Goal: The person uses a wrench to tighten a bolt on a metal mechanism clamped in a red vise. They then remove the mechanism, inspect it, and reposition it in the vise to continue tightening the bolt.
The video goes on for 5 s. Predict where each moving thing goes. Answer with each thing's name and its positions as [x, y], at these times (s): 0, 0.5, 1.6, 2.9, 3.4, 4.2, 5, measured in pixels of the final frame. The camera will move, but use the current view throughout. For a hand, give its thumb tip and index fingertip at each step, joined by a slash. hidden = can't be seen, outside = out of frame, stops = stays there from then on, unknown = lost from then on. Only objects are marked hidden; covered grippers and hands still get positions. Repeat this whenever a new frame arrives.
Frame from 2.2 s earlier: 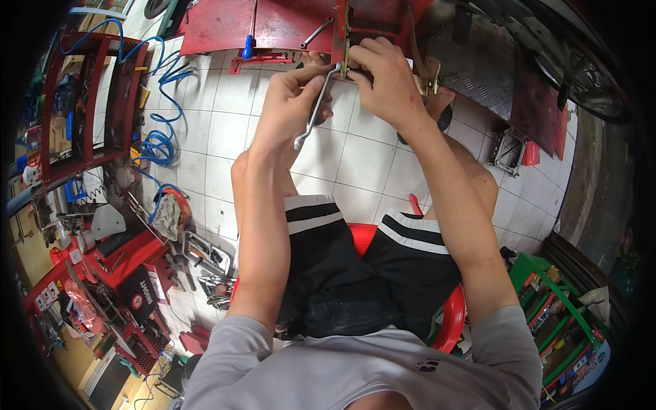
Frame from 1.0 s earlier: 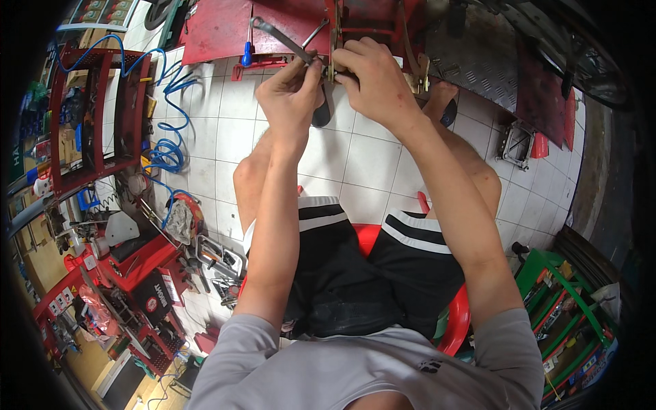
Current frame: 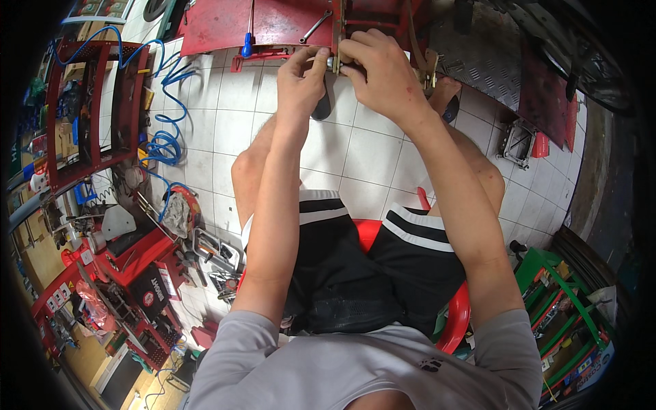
silver offset ring wrench: [315, 65] [316, 108] [297, 87] [317, 55] [326, 66] [300, 104] hidden
brass-coloured metal bracket mechanism: [413, 74] [413, 72] [409, 75] [412, 73] [414, 72] [412, 73] [364, 70]
left hand: [326, 48]/[331, 54] [327, 53]/[333, 63] [318, 57]/[322, 53] [317, 47]/[327, 46] [324, 49]/[332, 56] [326, 64]/[331, 62] [330, 62]/[334, 69]
right hand: [346, 67]/[338, 54] [348, 66]/[341, 55] [343, 70]/[335, 56] [346, 71]/[342, 58] [347, 66]/[350, 58] [352, 69]/[348, 58] [355, 67]/[355, 59]

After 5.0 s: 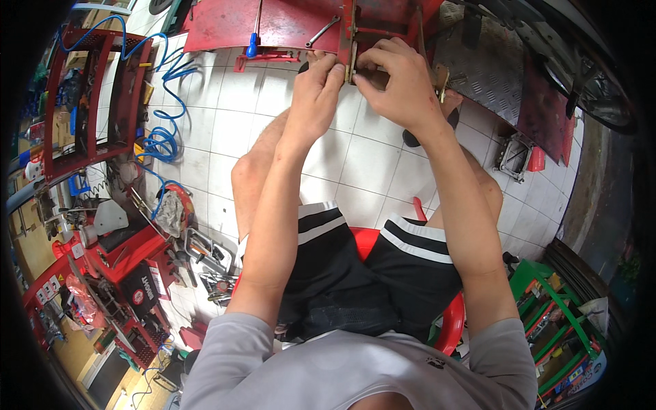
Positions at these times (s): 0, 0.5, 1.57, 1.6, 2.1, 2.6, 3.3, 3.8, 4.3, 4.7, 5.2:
left hand: [339, 69]/[342, 76] [337, 67]/[341, 76] [356, 82]/[369, 92] [356, 82]/[369, 91] [339, 72]/[362, 85] stops

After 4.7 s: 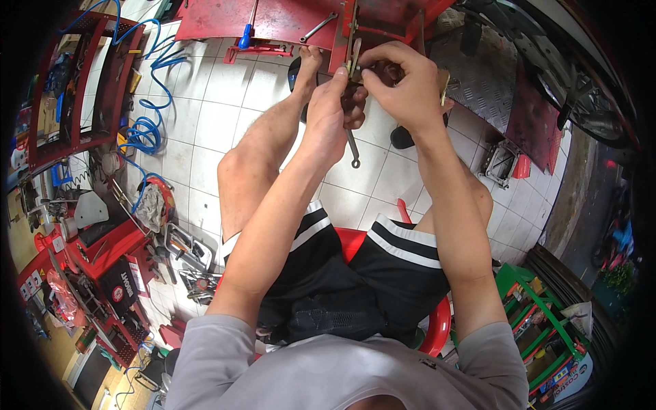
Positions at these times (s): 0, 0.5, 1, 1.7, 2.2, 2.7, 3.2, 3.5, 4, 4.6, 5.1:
brass-coloured metal bracket mechanism: [383, 78] [383, 78] [387, 76] [388, 75] [383, 77] [383, 77] [393, 78] [390, 83] [389, 82] [390, 83] [400, 83]
right hand: [367, 71]/[366, 59] [362, 72]/[363, 58] [363, 71]/[363, 51] [361, 68]/[363, 54] [364, 72]/[363, 59] [363, 71]/[362, 61] [376, 69]/[374, 57] [535, 72]/[535, 66] [463, 100]/[461, 102] [475, 74]/[469, 80] [391, 66]/[376, 63]

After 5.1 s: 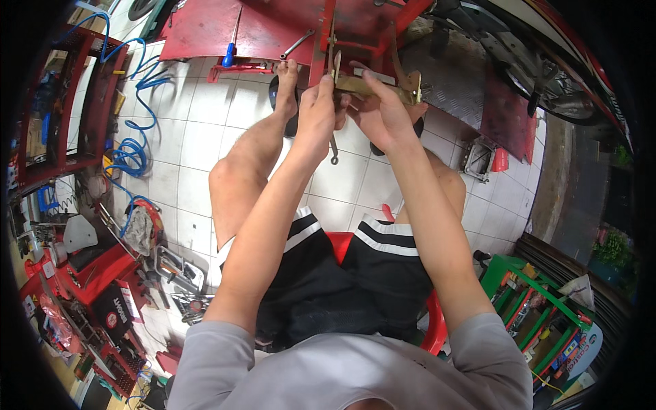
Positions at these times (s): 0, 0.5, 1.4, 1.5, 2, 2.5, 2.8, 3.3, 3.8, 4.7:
silver offset ring wrench: [333, 141] [287, 87] [301, 84] [297, 82] [299, 90] [270, 104] [442, 75] hidden hidden hidden
brass-coloured metal bracket mechanism: [376, 89] [371, 91] [369, 88] [367, 88] [370, 88] [363, 88] [371, 89] [358, 89] [345, 90] [362, 117]
left hand: [327, 72]/[338, 81] [320, 77]/[320, 75] [319, 66]/[324, 80] [318, 65]/[324, 83] [320, 73]/[323, 76] [273, 52]/[279, 65] [466, 87]/[453, 75] [420, 97]/[415, 85] [502, 104]/[491, 95] [363, 113]/[352, 114]
right hand: [367, 74]/[353, 73] [356, 79]/[341, 73] [350, 78]/[339, 70] [349, 77]/[341, 70] [348, 78]/[344, 70] [337, 76]/[326, 73] [328, 70]/[322, 70] [321, 70]/[317, 72] [325, 86]/[326, 73] [378, 109]/[369, 111]

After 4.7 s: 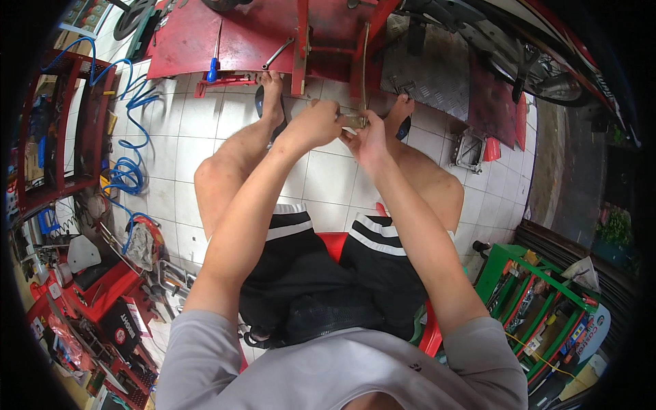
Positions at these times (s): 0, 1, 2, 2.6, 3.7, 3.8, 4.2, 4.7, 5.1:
silver offset ring wrench: hidden hidden [430, 93] [411, 96] [395, 113] [394, 116] [399, 121] [409, 129] [402, 121]
brass-coloured metal bracket mechanism: [346, 120] [333, 91] [348, 68] [352, 65] [351, 71] stops
left hand: [346, 116]/[336, 118] [388, 48]/[393, 62] [371, 75]/[384, 63] [373, 73]/[384, 63] [372, 80]/[387, 69] [372, 80]/[386, 69] [373, 80]/[386, 69] [381, 85]/[389, 67] [378, 82]/[390, 63]
right hand: [362, 111]/[354, 113] [369, 111]/[386, 74] [423, 90]/[416, 84] [412, 82]/[401, 89] [399, 83]/[388, 93] [400, 83]/[389, 97] [401, 81]/[389, 97] [401, 79]/[390, 96] [397, 80]/[390, 84]

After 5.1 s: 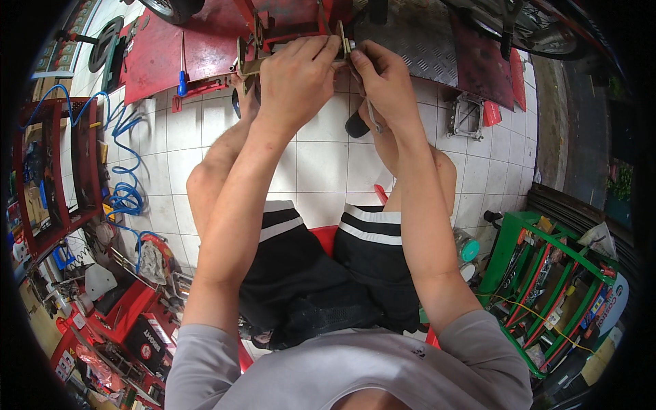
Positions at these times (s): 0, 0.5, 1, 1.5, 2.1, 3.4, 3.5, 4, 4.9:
silver offset ring wrench: [368, 99] [357, 65] [381, 101] [372, 96] [365, 96] [375, 100] [366, 94] [350, 68] [372, 99]
right hand: [352, 55]/[347, 62] [353, 51]/[355, 43] [355, 52]/[353, 58] [356, 59]/[354, 53] [357, 60]/[354, 49] stops

